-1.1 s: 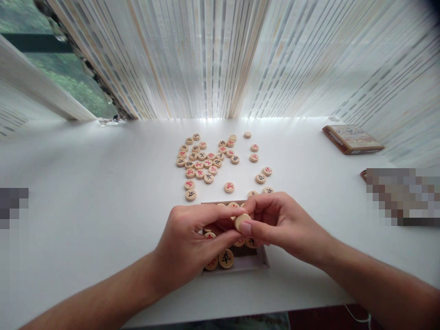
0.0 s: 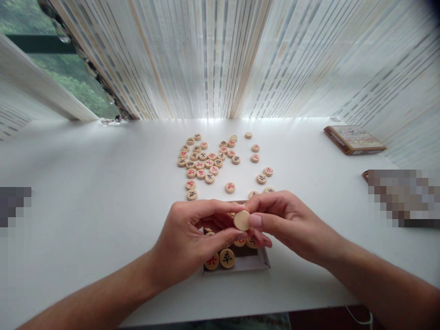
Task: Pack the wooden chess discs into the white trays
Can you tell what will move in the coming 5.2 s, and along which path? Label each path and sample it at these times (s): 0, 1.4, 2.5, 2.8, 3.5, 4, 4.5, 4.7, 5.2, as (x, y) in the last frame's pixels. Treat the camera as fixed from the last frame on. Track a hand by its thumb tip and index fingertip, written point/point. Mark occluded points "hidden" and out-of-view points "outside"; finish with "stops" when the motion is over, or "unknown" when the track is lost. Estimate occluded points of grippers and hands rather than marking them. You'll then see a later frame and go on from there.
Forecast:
wooden disc with red 兵 character: (242, 220) (241, 217) (239, 215) (241, 214) (242, 221) (243, 235) (245, 258) stops
left hand: (248, 233)/(254, 209) (250, 227)/(256, 203) (248, 233)/(242, 208) (246, 224)/(239, 205) (244, 222)/(237, 211) (221, 192)/(223, 200) (222, 193)/(224, 201) stops
right hand: (242, 234)/(244, 229) (239, 239)/(239, 224) (238, 230)/(233, 212) (240, 227)/(234, 210) (239, 228)/(239, 219) (244, 241)/(244, 236) (251, 267)/(250, 263) (252, 266)/(255, 265) (252, 263)/(253, 265)

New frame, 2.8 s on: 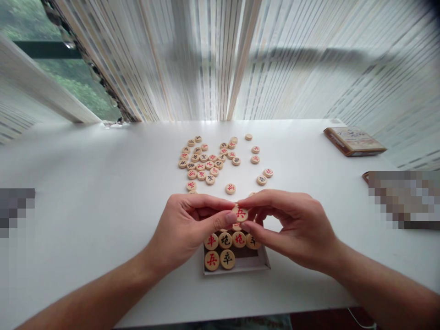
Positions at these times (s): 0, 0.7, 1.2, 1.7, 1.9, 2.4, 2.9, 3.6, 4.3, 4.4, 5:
wooden disc with red 兵 character: (241, 214) (242, 222) (243, 236) (245, 259) stops
left hand: (246, 225)/(239, 206) (244, 223)/(237, 212) (221, 193)/(223, 201) (222, 195)/(224, 202) (223, 195)/(225, 203) (223, 196)/(225, 204) (223, 196)/(225, 203) (204, 180)/(206, 186) (188, 179)/(191, 178) (189, 181)/(192, 179) (195, 185)/(194, 183)
right hand: (240, 227)/(234, 211) (239, 228)/(239, 220) (244, 242)/(244, 237) (251, 268)/(250, 263) (252, 267)/(255, 265) (253, 264)/(253, 266) (257, 264)/(269, 282) (255, 236)/(259, 258) (260, 179)/(256, 186) (260, 179)/(256, 186) (259, 181)/(259, 191)

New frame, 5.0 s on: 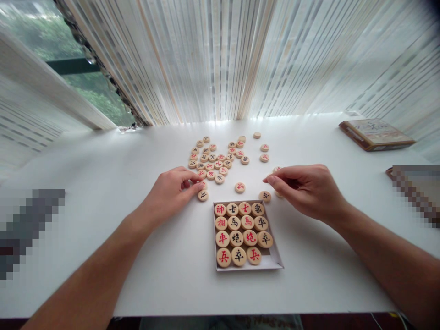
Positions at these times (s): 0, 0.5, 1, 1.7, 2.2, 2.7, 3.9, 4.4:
wooden disc with red 兵 character: (203, 185) (203, 187) (204, 185) (211, 184) (217, 185) (235, 201) (259, 202) (258, 206)
left hand: (205, 183)/(204, 182) (203, 182)/(206, 182) (207, 187)/(205, 184) (216, 182)/(216, 178) (225, 191)/(220, 180) (243, 205)/(239, 199) (267, 208)/(266, 196) (271, 215)/(268, 195)
right hand: (269, 178)/(269, 189) (268, 181)/(268, 191) (267, 182)/(268, 192) (266, 185)/(267, 194) (265, 186)/(266, 196) (257, 195)/(257, 203) (260, 206)/(253, 204) (255, 218)/(253, 210)

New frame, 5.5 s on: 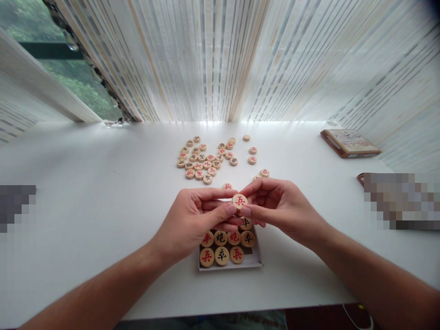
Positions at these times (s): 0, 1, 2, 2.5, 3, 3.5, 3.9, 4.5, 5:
wooden disc with red 兵 character: (239, 202) (242, 204) (242, 207) (242, 208) (242, 204) (239, 199) (239, 199) (240, 199) (244, 209)
left hand: (244, 206)/(243, 191) (250, 213)/(248, 195) (252, 215)/(247, 203) (253, 211)/(246, 202) (247, 217)/(245, 201) (241, 211)/(239, 196) (239, 209)/(239, 192) (240, 208)/(240, 198) (245, 218)/(253, 202)
right hand: (239, 226)/(240, 201) (240, 201)/(240, 215) (238, 219)/(234, 211) (238, 232)/(235, 210) (235, 220)/(230, 205) (238, 210)/(233, 193) (240, 206)/(235, 189) (239, 207)/(231, 204) (238, 228)/(240, 218)

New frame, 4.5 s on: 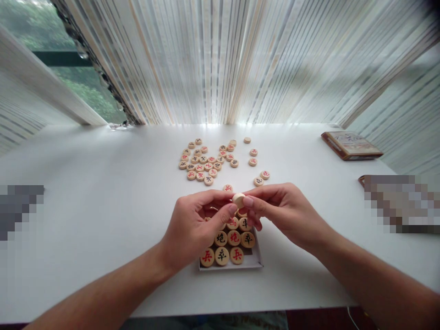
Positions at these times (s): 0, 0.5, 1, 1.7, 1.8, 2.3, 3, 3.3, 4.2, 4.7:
wooden disc with red 兵 character: (239, 200) (243, 210) (243, 211) (244, 213) (244, 213) (240, 206) (240, 209) (240, 202) (239, 212) (241, 225)
left hand: (240, 209)/(240, 198) (245, 218)/(252, 202) (246, 220)/(252, 204) (244, 220)/(255, 208) (245, 219)/(254, 209) (247, 217)/(246, 201) (238, 213)/(239, 205) (242, 212)/(238, 197) (245, 219)/(235, 206) (224, 187)/(223, 193)
right hand: (239, 207)/(231, 205) (237, 227)/(240, 218) (243, 210)/(244, 220) (239, 226)/(246, 222) (240, 225)/(246, 222) (241, 223)/(233, 209) (238, 226)/(237, 206) (239, 216)/(241, 203) (240, 218)/(230, 211) (241, 230)/(232, 225)

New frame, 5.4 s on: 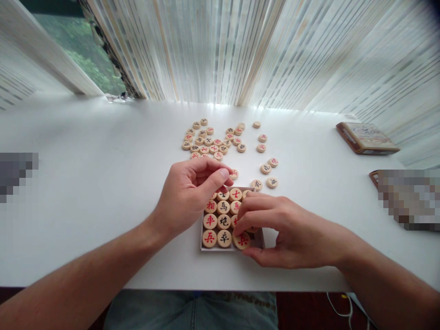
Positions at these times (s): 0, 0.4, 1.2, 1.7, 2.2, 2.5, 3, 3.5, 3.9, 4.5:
left hand: (232, 170)/(234, 176) (231, 171)/(234, 176) (229, 171)/(234, 177) (214, 157)/(221, 161) (192, 123)/(203, 135) (184, 120)/(193, 129) (191, 151)/(195, 161) (194, 152)/(196, 162) (194, 156)/(196, 164) (201, 161)/(201, 167)
right hand: (247, 247)/(243, 248) (247, 247)/(244, 248) (242, 244)/(238, 249) (248, 206)/(250, 214) (262, 162)/(265, 177) (270, 151)/(271, 168) (273, 148)/(274, 166) (272, 151)/(272, 166) (268, 154)/(271, 168) (261, 165)/(256, 167)

